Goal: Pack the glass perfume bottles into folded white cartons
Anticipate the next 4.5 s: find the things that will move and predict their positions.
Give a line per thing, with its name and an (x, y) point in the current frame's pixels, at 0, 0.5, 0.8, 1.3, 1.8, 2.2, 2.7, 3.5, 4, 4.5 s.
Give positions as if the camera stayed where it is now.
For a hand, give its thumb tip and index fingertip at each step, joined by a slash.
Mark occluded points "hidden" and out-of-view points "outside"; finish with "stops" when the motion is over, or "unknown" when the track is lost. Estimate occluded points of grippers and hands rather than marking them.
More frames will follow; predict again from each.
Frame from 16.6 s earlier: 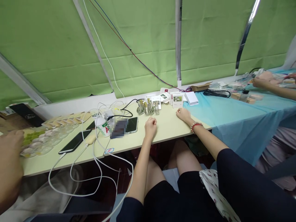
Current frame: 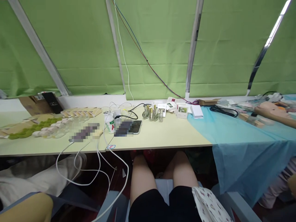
plain white carton: (197, 111) (197, 111) (197, 111) (197, 111) (197, 111) (197, 111) (189, 108) (172, 102) (159, 125) (159, 120)

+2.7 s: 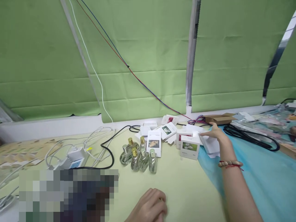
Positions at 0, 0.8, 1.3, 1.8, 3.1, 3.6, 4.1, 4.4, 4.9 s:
plain white carton: (203, 142) (177, 142) (156, 183) (155, 171) (149, 188) (153, 175) (151, 176) (150, 176) (155, 177)
left hand: (156, 206)/(164, 215) (158, 206)/(164, 196) (163, 205)/(158, 180) (148, 186)/(136, 165) (117, 193)/(133, 169) (145, 181)/(137, 163) (135, 174)/(133, 158) (135, 171)/(135, 155) (148, 184)/(141, 158)

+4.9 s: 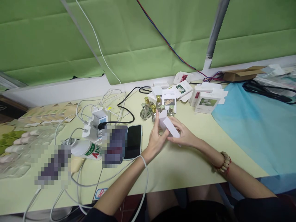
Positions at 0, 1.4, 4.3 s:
plain white carton: (169, 125) (167, 133) (171, 135)
left hand: (170, 128)/(158, 111) (160, 123)/(162, 116) (162, 128)/(156, 113)

